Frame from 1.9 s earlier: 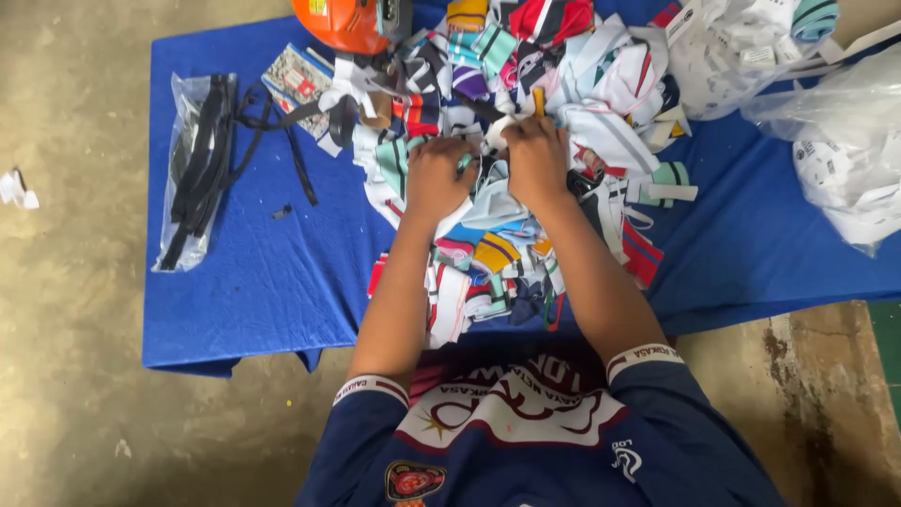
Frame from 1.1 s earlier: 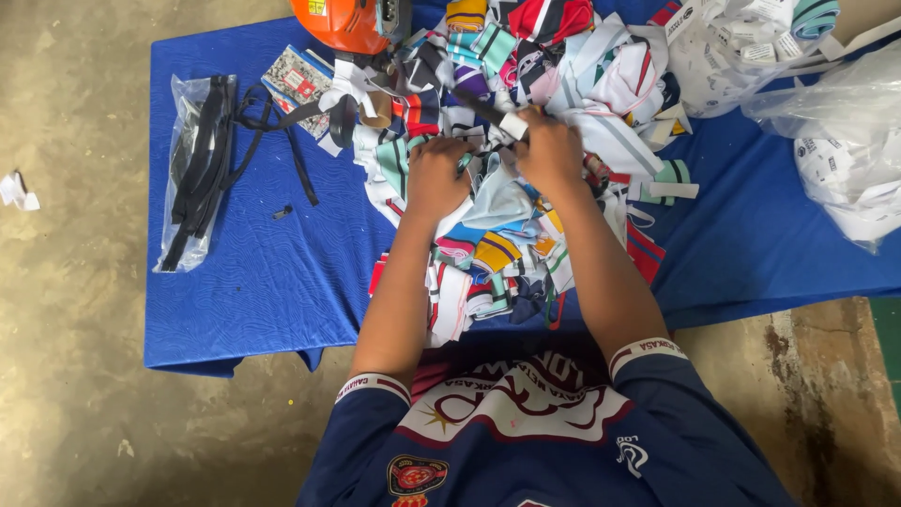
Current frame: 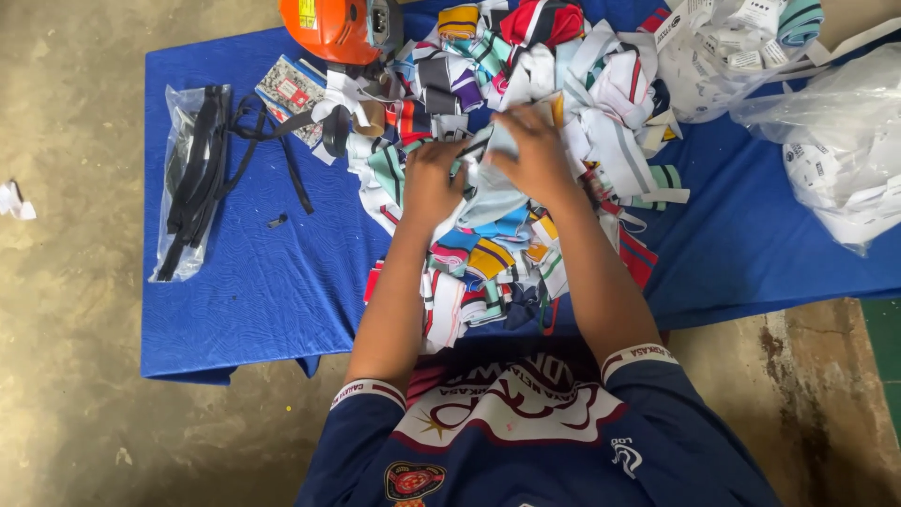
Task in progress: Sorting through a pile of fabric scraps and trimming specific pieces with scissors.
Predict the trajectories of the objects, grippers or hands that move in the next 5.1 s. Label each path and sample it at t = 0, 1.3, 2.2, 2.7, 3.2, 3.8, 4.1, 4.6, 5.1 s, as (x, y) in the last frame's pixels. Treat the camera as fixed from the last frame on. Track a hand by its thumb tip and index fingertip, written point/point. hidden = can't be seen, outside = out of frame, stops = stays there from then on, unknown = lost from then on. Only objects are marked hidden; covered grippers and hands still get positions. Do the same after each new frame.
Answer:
white fabric strip with black stripe: hidden hidden hidden hidden (491, 119) (489, 133) (481, 131) (504, 138) (522, 130)
pale blue fabric scrap: (496, 180) (492, 146) (553, 132) (571, 137) stops
left hand: (464, 165)/(470, 142) (446, 143)/(443, 121) (425, 137)/(425, 123) (448, 152)/(451, 137) (460, 149)/(454, 143) (413, 133)/(415, 128) (458, 140)/(452, 116) (472, 168)/(479, 148) (451, 167)/(465, 152)
right hand: (490, 154)/(493, 113) (538, 121)/(528, 105) (482, 180)/(481, 165) (475, 161)/(468, 150) (480, 170)/(481, 163) (521, 118)/(512, 132) (510, 129)/(504, 128) (561, 104)/(556, 107) (590, 97)/(596, 85)

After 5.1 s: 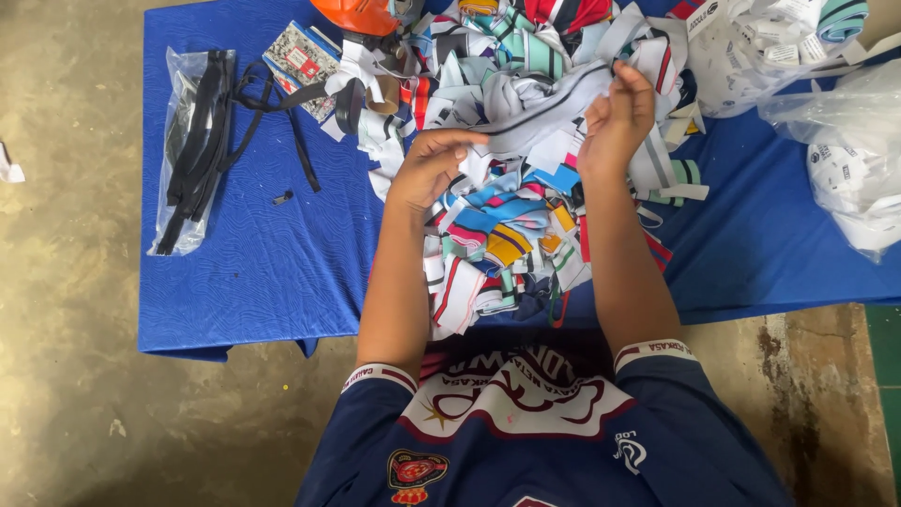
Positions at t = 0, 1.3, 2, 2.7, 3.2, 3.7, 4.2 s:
white fabric strip with black stripe: (542, 115) (504, 143) (480, 162) hidden hidden hidden hidden
pale blue fabric scrap: (600, 126) (600, 126) (581, 130) (567, 69) (554, 60) stops
left hand: (468, 152)/(483, 137) (467, 146)/(489, 127) (452, 116)/(447, 85) (466, 125)/(460, 93) (485, 147)/(472, 111) (481, 131)/(489, 126) (474, 126)/(470, 104)
right hand: (614, 84)/(622, 71) (520, 115)/(505, 131) (493, 164)/(484, 135) (501, 139)/(500, 128) (508, 150)/(511, 119) (475, 164)/(475, 140) (486, 162)/(489, 169)

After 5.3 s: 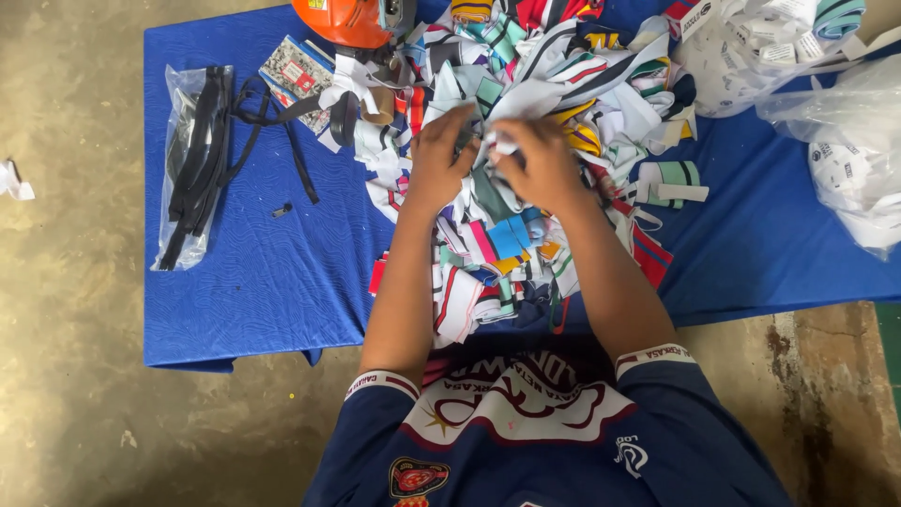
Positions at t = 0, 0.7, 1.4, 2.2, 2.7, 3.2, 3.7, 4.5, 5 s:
yellow fabric strip with purple stripe and white edge: (580, 127) (507, 74) (518, 157) (511, 156) (591, 120) (585, 115) (611, 103) (460, 155) (462, 167)
dark green fabric strip with pale edge: hidden (477, 100) (490, 110) (479, 115) (485, 92) (492, 89) (503, 90) (513, 82) (513, 82)
left hand: (475, 141)/(474, 106) (478, 149)/(450, 85) (460, 137)/(432, 102) (437, 130)/(422, 108) (438, 134)/(422, 108) (462, 136)/(467, 118) (429, 140)/(412, 134) (450, 134)/(473, 139) (470, 144)/(476, 125)
right hand: (493, 152)/(492, 128) (537, 140)/(526, 130) (601, 103)/(601, 92) (519, 135)/(523, 124) (632, 81)/(625, 80) (622, 95)/(592, 57) (631, 99)/(632, 62) (486, 171)/(475, 152) (496, 173)/(511, 96)

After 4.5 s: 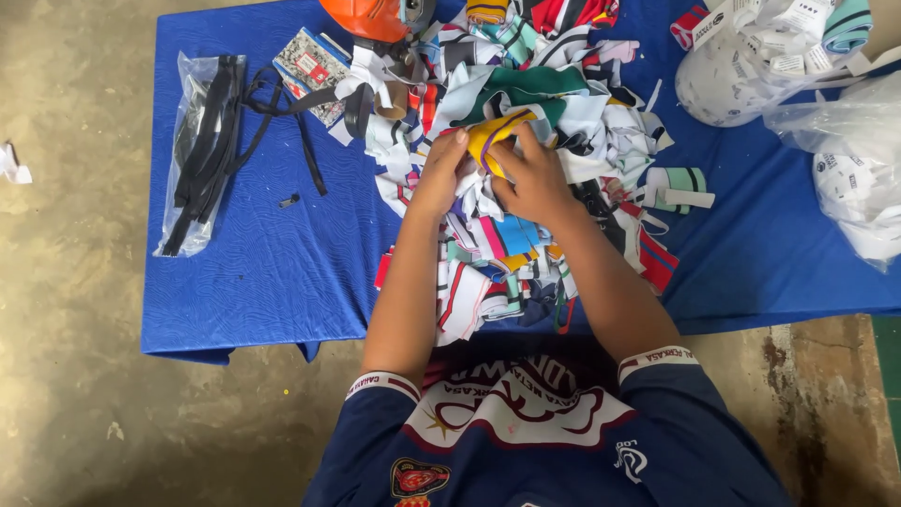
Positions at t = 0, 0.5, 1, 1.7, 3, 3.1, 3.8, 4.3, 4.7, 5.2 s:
yellow fabric strip with purple stripe and white edge: (494, 137) (490, 146) (488, 159) (504, 144) (510, 146) (510, 148) (460, 144) (472, 153) (468, 152) (480, 144)
dark green fabric strip with pale edge: (524, 85) (524, 85) (524, 85) (524, 85) (524, 85) (524, 85) (532, 88) (523, 80) (480, 86) (480, 86)
left hand: (463, 132)/(484, 138) (483, 142)/(489, 123) (481, 141)/(485, 136) (487, 140)/(490, 120) (503, 161)/(499, 110) (513, 166)/(517, 116) (445, 128)/(447, 106) (464, 134)/(471, 111) (457, 133)/(460, 111) (458, 138)/(463, 114)
right hand: (497, 170)/(487, 151) (507, 172)/(525, 96) (553, 115)/(548, 89) (541, 121)/(538, 114) (541, 118)/(541, 104) (541, 116)/(541, 101) (560, 117)/(569, 99) (537, 172)/(540, 98) (557, 199)/(564, 148) (582, 141)/(586, 141)

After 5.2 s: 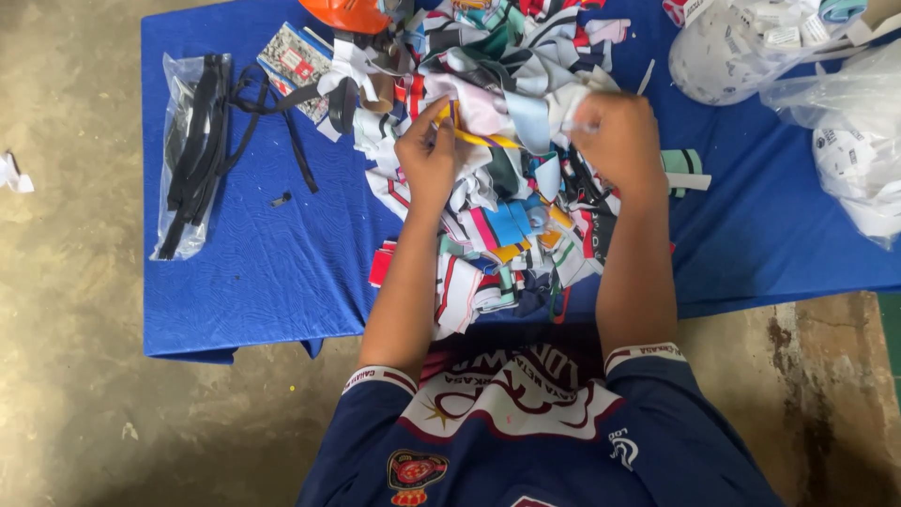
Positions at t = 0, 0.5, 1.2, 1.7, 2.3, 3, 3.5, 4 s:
large scissors with fabric-wrapped handle: hidden hidden (585, 180) (599, 204) (556, 125) (558, 112) (638, 50) (538, 84)
yellow fabric strip with purple stripe and white edge: (467, 134) (494, 147) (475, 137) (502, 143) (461, 144) (424, 144) (429, 143) (465, 129)
left hand: (445, 128)/(449, 104) (489, 150)/(497, 139) (479, 139)/(478, 114) (529, 173)/(505, 107) (470, 139)/(487, 125) (395, 122)/(399, 116) (371, 126)/(395, 118) (495, 134)/(463, 99)
right hand: (572, 127)/(576, 127) (566, 190)/(576, 136) (589, 218)/(599, 152) (612, 269)/(624, 209) (579, 187)/(569, 143) (602, 149)/(588, 109) (664, 121)/(683, 76) (614, 100)/(584, 68)

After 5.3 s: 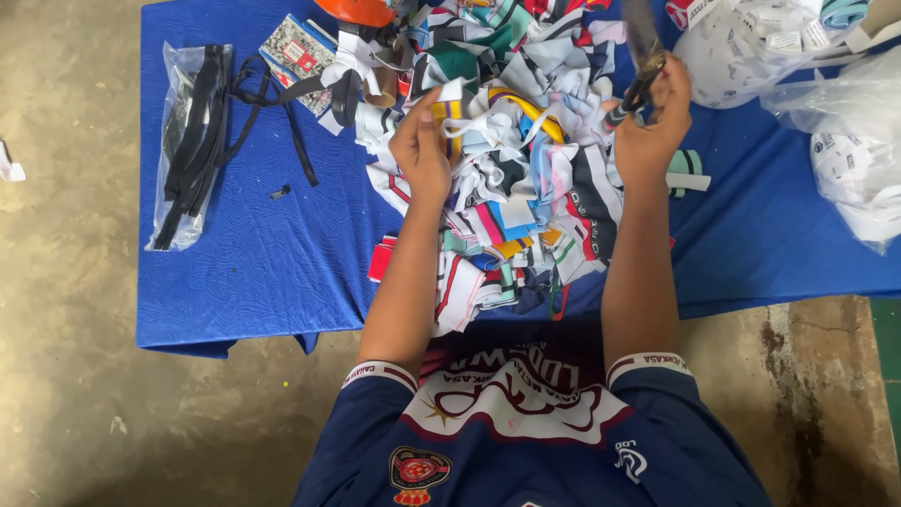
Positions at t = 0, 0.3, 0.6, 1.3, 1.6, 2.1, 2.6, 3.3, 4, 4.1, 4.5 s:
large scissors with fabric-wrapped handle: (648, 63) (601, 82) (550, 123) (532, 150) (531, 151) (523, 153) (517, 153) (505, 134) (546, 94) stops
yellow fabric strip with purple stripe and white edge: (448, 123) (427, 120) (427, 126) (428, 128) (438, 136) (449, 149) (449, 147) (458, 167) (454, 151) (454, 152) (466, 165)
left hand: (426, 112)/(436, 90) (432, 106)/(411, 77) (434, 115)/(402, 74) (441, 120)/(414, 73) (456, 129)/(420, 67) (463, 130)/(439, 71) (469, 140)/(462, 128) (485, 153)/(479, 129) (468, 129)/(448, 78) (468, 129)/(451, 79) (484, 137)/(469, 82)
right hand: (602, 91)/(663, 57) (592, 127)/(580, 88) (585, 158)/(580, 178) (584, 171)/(556, 166) (578, 205)/(552, 165) (555, 153)/(575, 193) (566, 207)/(536, 172) (550, 203)/(532, 172) (562, 158)/(572, 126) (564, 157)/(575, 128) (514, 142)/(516, 137)

